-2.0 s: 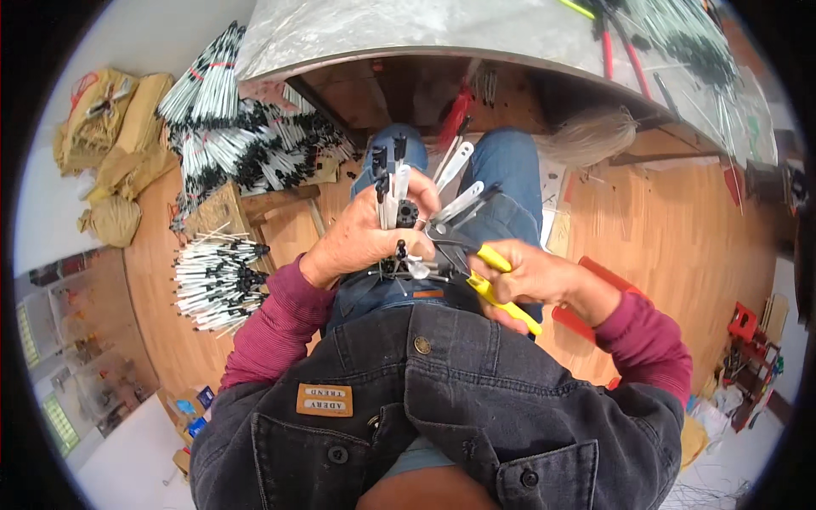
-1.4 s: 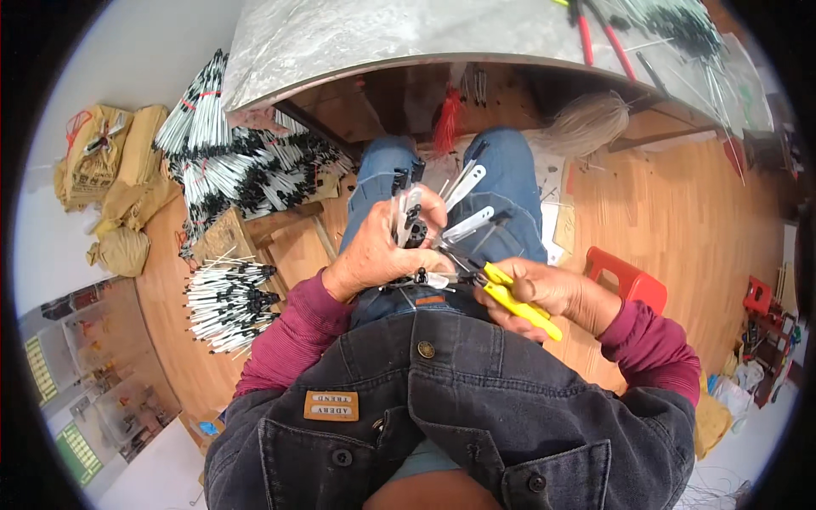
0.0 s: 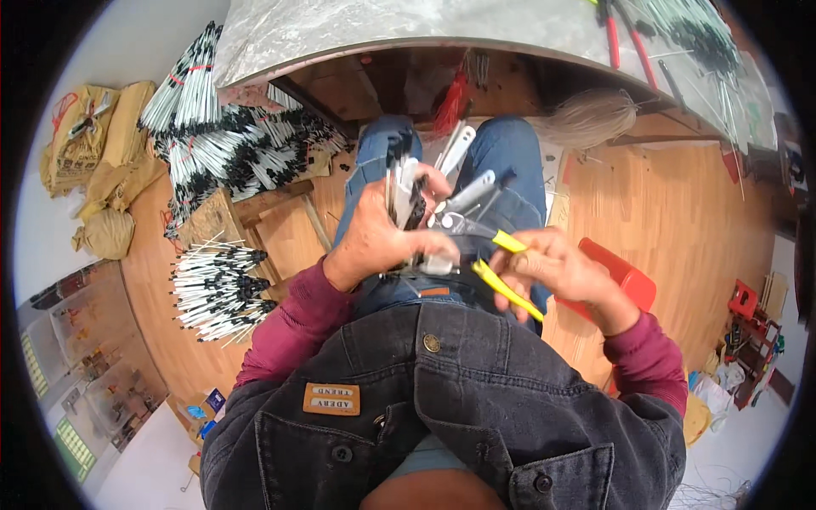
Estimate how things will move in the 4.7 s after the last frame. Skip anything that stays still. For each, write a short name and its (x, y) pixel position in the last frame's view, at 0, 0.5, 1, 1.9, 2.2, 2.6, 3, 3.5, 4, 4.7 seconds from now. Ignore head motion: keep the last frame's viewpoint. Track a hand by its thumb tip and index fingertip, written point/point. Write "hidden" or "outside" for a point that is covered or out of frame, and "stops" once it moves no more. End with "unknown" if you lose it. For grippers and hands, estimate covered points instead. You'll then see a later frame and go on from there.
yellow-handled pliers: (487, 254) (497, 236) (500, 272) (500, 282) (512, 285) (473, 213) (411, 150) (490, 10) outside (448, 6)
folded white and black umbrella frame: (425, 217) (429, 215) (449, 234) (455, 253) (469, 263) (367, 218) (208, 294) (217, 273) hidden hidden
left hand: (466, 263)/(450, 217) (469, 259)/(452, 215) (473, 279)/(457, 241) (481, 297)/(459, 260) (487, 301)/(468, 268) (381, 195)/(383, 193) (160, 302)/(165, 281) (178, 279)/(181, 282) (184, 268)/(175, 259) (244, 249)/(237, 249)
right hand: (515, 279)/(498, 272) (508, 288)/(504, 244) (505, 301)/(493, 301) (494, 319)/(498, 329) (507, 326)/(517, 335) (457, 253)/(468, 243) (395, 188)/(407, 176) (507, 48)/(512, 29) (448, 27)/(457, 4) (455, 18)/(467, 4)

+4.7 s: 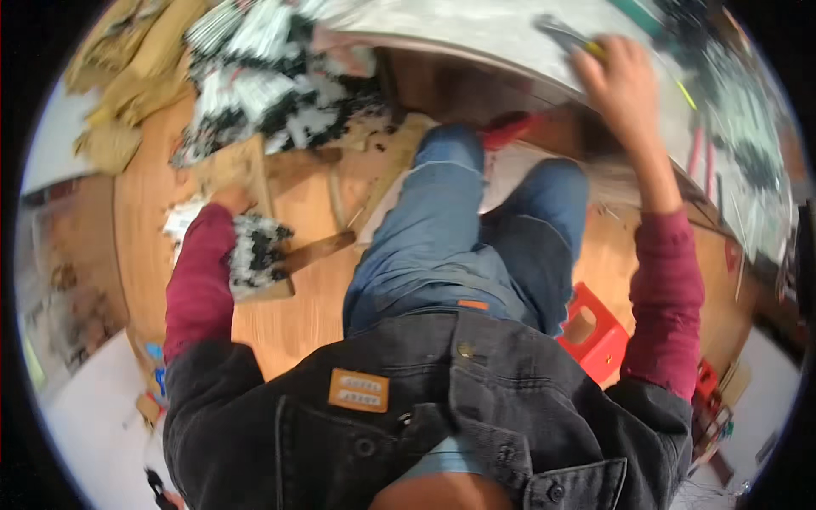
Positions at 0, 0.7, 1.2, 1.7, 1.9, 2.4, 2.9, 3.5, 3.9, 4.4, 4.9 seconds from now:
yellow-handled pliers: (587, 47) (594, 69) stops
red plastic string: hidden hidden hidden (535, 200) (518, 216) (442, 283) (298, 400) (242, 371) (211, 367) (236, 280) (246, 260)
left hand: (261, 207)/(253, 204) (543, 51)/(549, 25) (569, 58)/(554, 22) (586, 41)/(587, 0) (555, 122)/(561, 105) (364, 289)/(397, 291) (214, 391)/(215, 386) (216, 397)/(211, 384) (218, 418)/(211, 407) (257, 323)/(260, 313) (255, 297)/(258, 284)
right hand: (594, 64)/(608, 56) (599, 164)/(597, 161) (530, 152)/(532, 147) (543, 248)/(538, 247) (567, 327)/(570, 329) (426, 355)/(427, 344) (345, 417)/(346, 411) (284, 373)/(300, 378) (207, 270)/(212, 283) (206, 179)/(216, 184) (237, 195)/(244, 201)

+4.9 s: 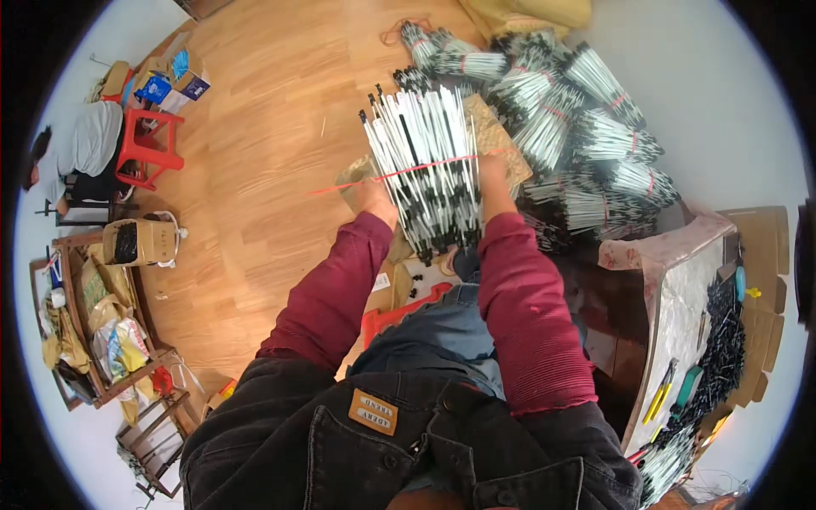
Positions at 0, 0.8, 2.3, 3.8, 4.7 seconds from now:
bundle of white and black umbrella frames: (425, 170) (545, 191) (538, 441) (547, 437) (620, 397)
red plastic string: (421, 167) (441, 117) (574, 341) (544, 385) (557, 387)
left hand: (376, 185)/(390, 183) (460, 137)/(473, 152) (550, 360)/(546, 363) (517, 313)/(494, 337) (554, 376)/(533, 381)
right hand: (498, 149)/(486, 154) (569, 157)/(550, 149) (559, 368)/(544, 370) (589, 410)/(574, 432) (598, 403)/(580, 406)

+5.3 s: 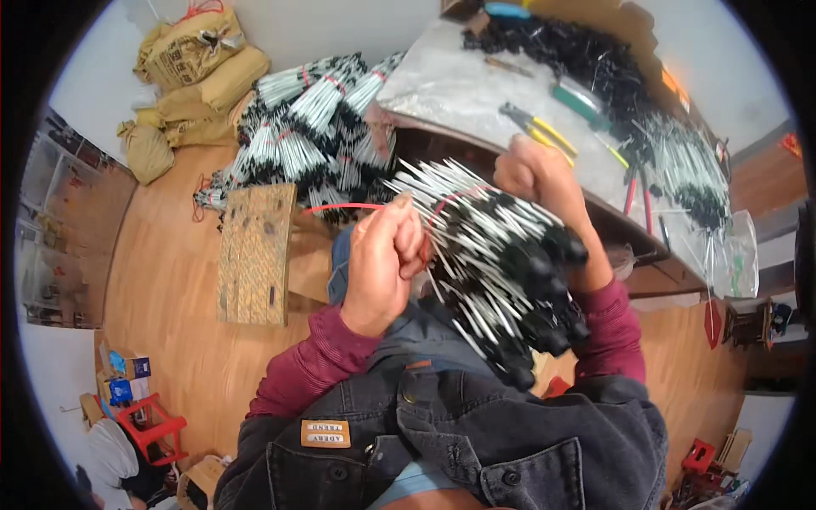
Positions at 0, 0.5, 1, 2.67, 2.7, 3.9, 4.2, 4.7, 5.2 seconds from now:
bundle of white and black umbrella frames: (495, 268) (529, 9) (473, 29) (465, 340) (467, 340) (445, 334) (448, 337) (446, 332) (443, 331)
red plastic string: (442, 204) (460, 59) (459, 64) (429, 286) (429, 286) (428, 273) (425, 271) (420, 278) (412, 280)
left hand: (414, 210)/(408, 259) outside/(415, 13) (438, 28)/(432, 40) (425, 275)/(428, 302) (428, 275)/(429, 302) (431, 264)/(419, 297) (425, 257)/(422, 291) (428, 271)/(426, 275) (416, 273)/(420, 262)
right hand: (525, 150)/(538, 190) outside (494, 12)/(487, 19) (440, 255)/(455, 282) (441, 255)/(455, 283) (394, 248)/(412, 262) (431, 254)/(442, 264) (435, 260)/(443, 271) (425, 271)/(427, 281)

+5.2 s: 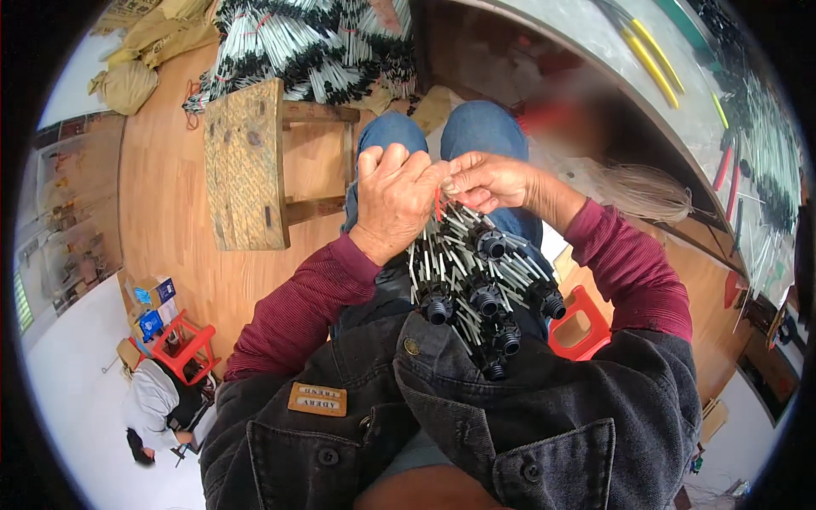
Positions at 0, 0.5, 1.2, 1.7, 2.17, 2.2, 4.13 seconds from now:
red plastic string: (439, 204) (446, 184) (450, 204) (448, 224) stops
left hand: (445, 193)/(451, 180) (447, 187)/(446, 180) (440, 201)/(430, 223) (395, 196)/(392, 234) (383, 210)/(384, 247) (383, 209)/(384, 246) (413, 242)/(418, 230)
right hand: (457, 192)/(460, 205) (468, 169)/(467, 184) (507, 184)/(514, 210) (513, 226)/(524, 244) (499, 225)/(502, 238) (496, 220)/(498, 234) (512, 210)/(512, 229)

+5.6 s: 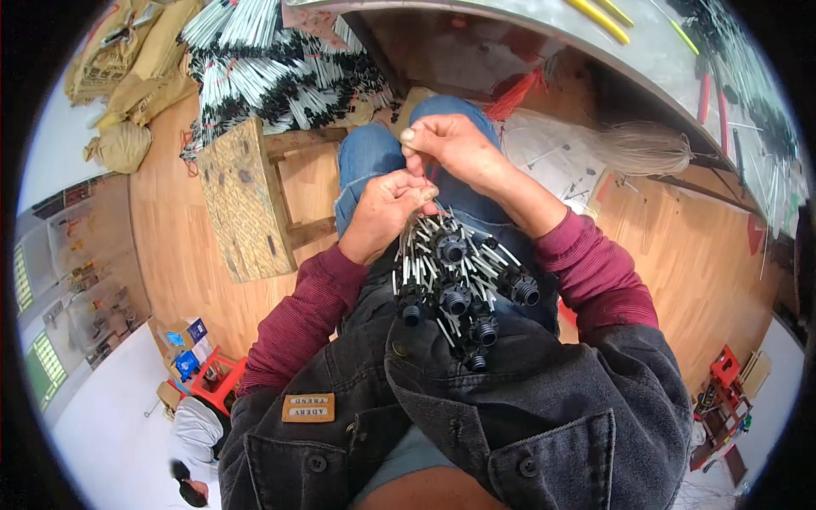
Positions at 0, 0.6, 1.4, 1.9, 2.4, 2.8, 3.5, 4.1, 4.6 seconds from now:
bundle of white and black umbrella frames: (459, 280) (455, 279) (459, 280) (456, 277) (462, 270) (478, 247) (82, 251) (189, 218) (213, 185)
red plastic string: (430, 208) (417, 206) (419, 208) (422, 205) (416, 208) (419, 139) (46, 302) (221, 237) (237, 218)
left hand: (442, 199)/(445, 200) (413, 190)/(420, 189) (421, 198)/(420, 196) (417, 199)/(413, 200) (378, 282)/(374, 249) (449, 278)/(442, 195) (137, 262)/(100, 263) (239, 233)/(197, 256) (264, 212)/(229, 212)
right hand: (417, 138)/(418, 157) (437, 197)/(448, 205) (431, 206)/(437, 210) (434, 198)/(436, 202) (455, 208)/(450, 203) (487, 270)/(475, 243) (149, 228)/(103, 194) (249, 226)/(221, 185) (247, 242)/(237, 183)

